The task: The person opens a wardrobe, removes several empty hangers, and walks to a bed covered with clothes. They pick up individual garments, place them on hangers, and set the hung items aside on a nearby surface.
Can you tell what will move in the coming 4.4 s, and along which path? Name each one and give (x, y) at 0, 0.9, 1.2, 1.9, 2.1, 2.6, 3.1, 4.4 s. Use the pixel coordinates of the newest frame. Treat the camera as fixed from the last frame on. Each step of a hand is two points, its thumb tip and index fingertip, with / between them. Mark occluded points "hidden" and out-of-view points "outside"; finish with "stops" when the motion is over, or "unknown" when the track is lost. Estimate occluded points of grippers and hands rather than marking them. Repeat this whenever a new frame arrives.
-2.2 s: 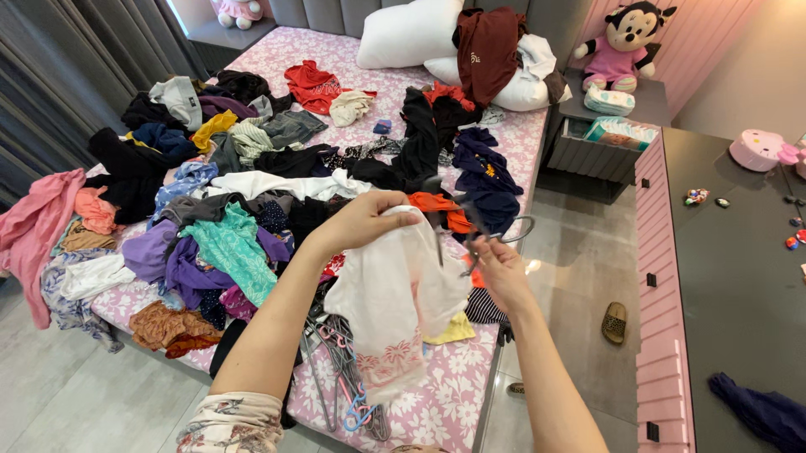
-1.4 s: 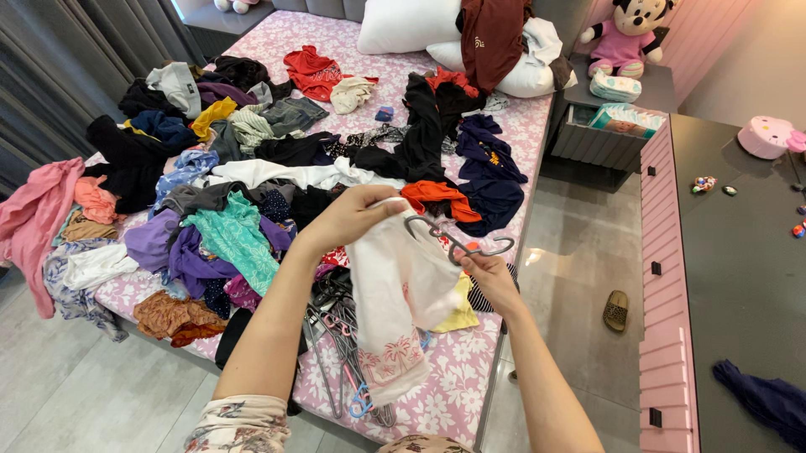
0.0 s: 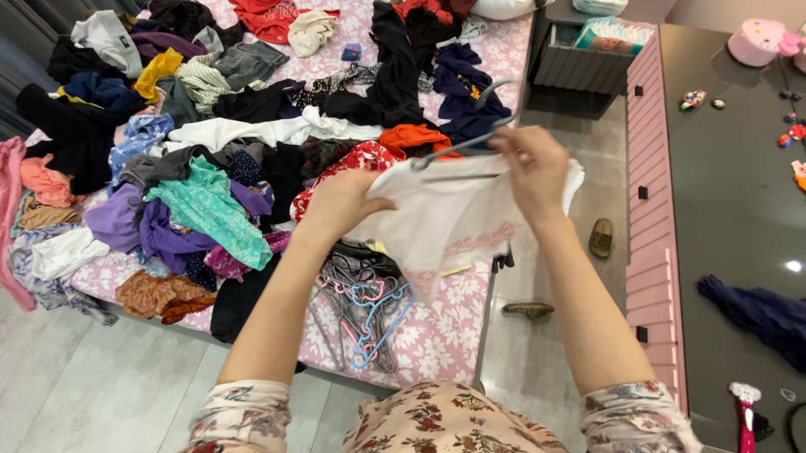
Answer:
white t-shirt with pink print: (447, 220) (496, 267) (537, 297) (527, 337) (553, 335) (700, 303) (704, 336) (677, 290)
grey plastic hanger: (466, 141) (513, 224) (534, 269) (561, 298) (582, 286) outside outside hidden
left hand: (397, 202)/(388, 186) (437, 263)/(442, 248) (507, 308)/(503, 301) (521, 282)/(527, 276) (551, 257)/(558, 242) (595, 271)/(603, 256) (595, 316)/(598, 309) (385, 280)/(386, 280)
right hand: (496, 144)/(495, 132) (569, 210)/(569, 199) (617, 225)/(623, 217) (583, 318)/(592, 307) (591, 319)/(601, 313) outside outside (431, 234)/(443, 237)

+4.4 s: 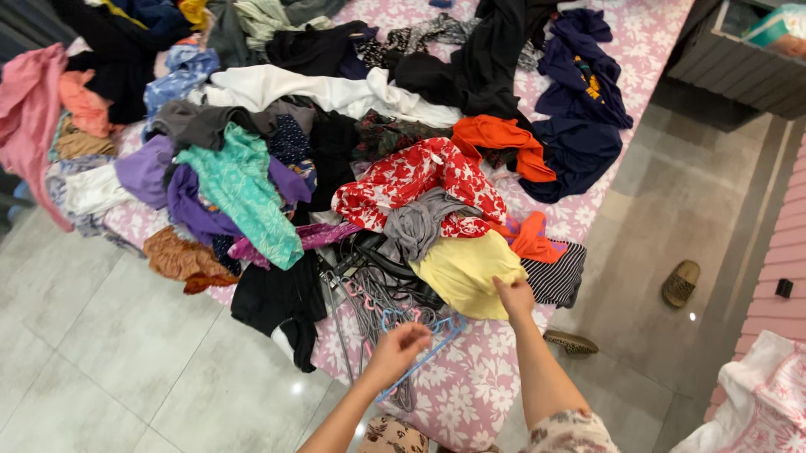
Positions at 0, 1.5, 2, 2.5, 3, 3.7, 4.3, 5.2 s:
pale yellow garment: (470, 271) (295, 217) (302, 213) stops
orange top with purple flowers: (531, 238) (486, 259) (531, 281) (507, 424) (388, 452) (420, 421) (391, 400) (420, 392)
blue plastic hanger: (426, 346) (426, 346) (426, 346) (426, 346) (408, 332) (458, 328) (481, 323) (587, 319)
left hand: (428, 339)/(429, 335) (340, 240)/(321, 232) (473, 297)/(485, 261) (440, 404)/(437, 393) outside (367, 417)/(367, 401) (371, 395)/(374, 385) (414, 380)/(409, 369)
right hand: (492, 274)/(504, 275) (456, 277)/(454, 290) (537, 291)/(527, 287) (553, 421)/(552, 405) (405, 333)/(405, 330) (443, 347)/(446, 346) (470, 314)/(471, 312) (593, 307)/(578, 337)

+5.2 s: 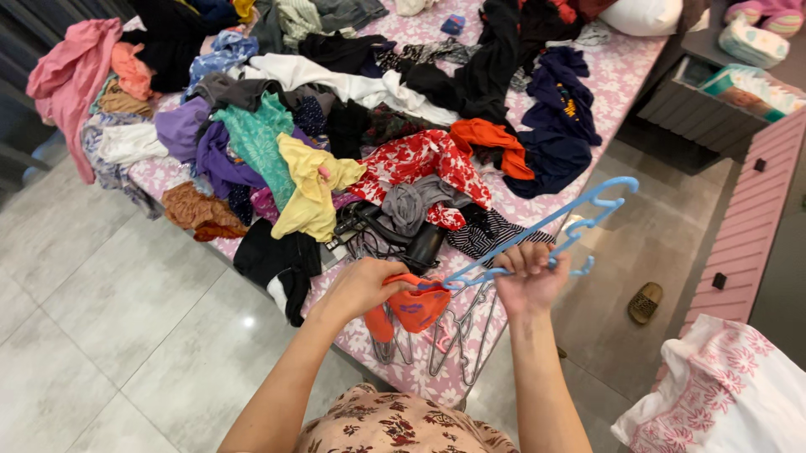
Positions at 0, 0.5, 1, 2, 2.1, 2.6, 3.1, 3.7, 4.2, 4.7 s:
orange top with purple flowers: (412, 305) (421, 299) (429, 278) (481, 285) (503, 300) (498, 296) (526, 325) (669, 368) (724, 449) (720, 438)
blue plastic hanger: (548, 239) (468, 255) (475, 263) (502, 276) (506, 273) (501, 252) (580, 361) outside outside hidden
left hand: (409, 286)/(405, 281) (415, 268)/(408, 259) (418, 254)/(425, 247) (455, 271)/(452, 252) (463, 281)/(469, 255) (481, 254)/(477, 248) (546, 340)/(557, 336) (691, 443)/(717, 422) (602, 441)/(605, 429) (466, 391)/(468, 379)
right hand: (555, 246)/(543, 269) (481, 259)/(476, 275) (489, 263)/(479, 264) (519, 249)/(526, 269) (521, 241)/(528, 262) (580, 344)/(589, 336) (581, 391)/(601, 385) outside outside (508, 384)/(510, 374)

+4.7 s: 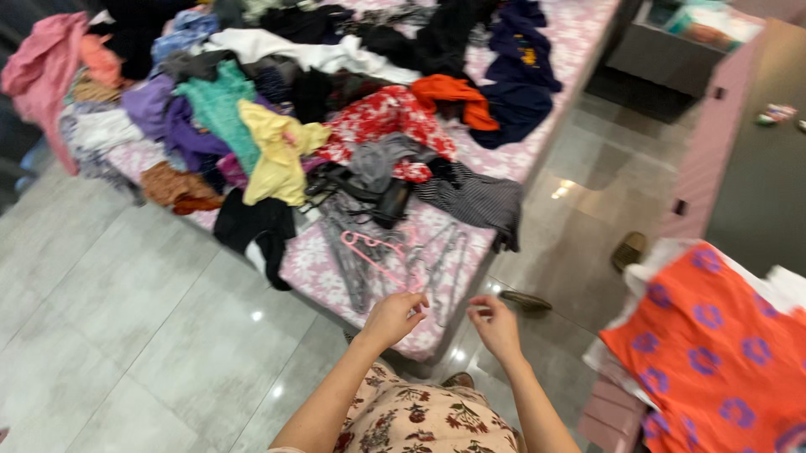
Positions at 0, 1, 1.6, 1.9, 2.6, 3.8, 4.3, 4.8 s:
pink plastic hanger: (378, 255) (377, 243) (370, 240) stops
grey plastic hanger: (441, 262) (441, 262) (449, 244) (403, 234) (378, 200) (392, 101) (443, 97) (456, 143)
red and white floral dress: (388, 123) (388, 123) (388, 123) (388, 123) (388, 123) (348, 93) (351, 146) (381, 120)
left hand: (424, 315)/(425, 304) (329, 269)/(334, 264) (338, 266)/(340, 260) (346, 243)/(320, 225) (332, 224)/(333, 214) outside/(307, 7) (211, 88)/(225, 85) (328, 147)/(326, 139)
right hand: (470, 311)/(472, 303) (387, 280)/(404, 280) (434, 257)/(438, 256) (384, 248)/(387, 238) (365, 212)/(359, 212) (363, 102)/(395, 81) (422, 115)/(436, 111) (427, 146)/(450, 147)

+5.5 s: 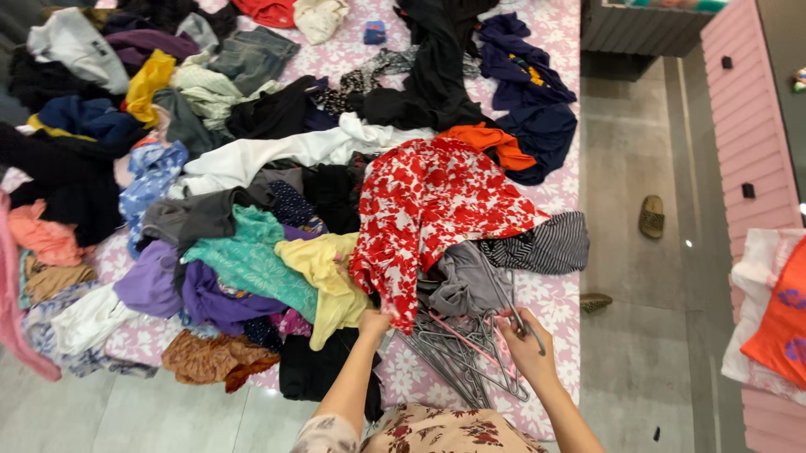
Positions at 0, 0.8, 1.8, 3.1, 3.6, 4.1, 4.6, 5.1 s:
grey plastic hanger: (506, 302) (475, 148) (526, 198) (523, 148) (461, 227) (464, 195) (451, 195) (340, 229)
red and white floral dress: (428, 211) (429, 222) (471, 267) (452, 260) (469, 276) (467, 268) (458, 288) (404, 348)
left hand: (397, 309)/(393, 312) (359, 220)/(346, 166) (444, 257)/(457, 212) (461, 231)/(453, 232) (407, 271)/(392, 276) (414, 260)/(402, 266) (379, 289)/(378, 298) (204, 401)/(221, 387)
right hand: (499, 322)/(503, 317) (479, 186)/(482, 170) (542, 191)/(557, 184) (478, 265)/(489, 258) (550, 219)/(543, 216) (542, 221)/(546, 208) (547, 260)/(613, 209) (470, 289)/(466, 265)

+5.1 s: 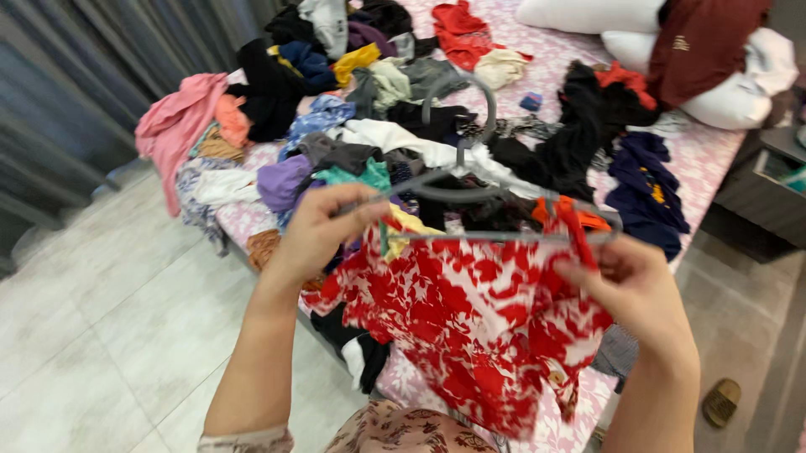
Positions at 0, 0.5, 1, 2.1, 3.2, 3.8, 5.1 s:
grey plastic hanger: (472, 201) (393, 203) (397, 222) stops
red and white floral dress: (466, 315) (409, 282) (408, 281) (401, 265) (398, 273) stops
left hand: (380, 211)/(385, 215) (363, 196)/(358, 201) (338, 202)/(319, 198) (346, 235)/(333, 235) (387, 245)/(383, 245) (386, 253)/(385, 247) (394, 248)/(394, 241)
right hand: (564, 271)/(567, 258) (448, 233)/(457, 222) (448, 269)/(437, 251) (426, 240)/(427, 235) (393, 244)/(396, 243) (394, 246)/(395, 246) (401, 247)/(401, 251)

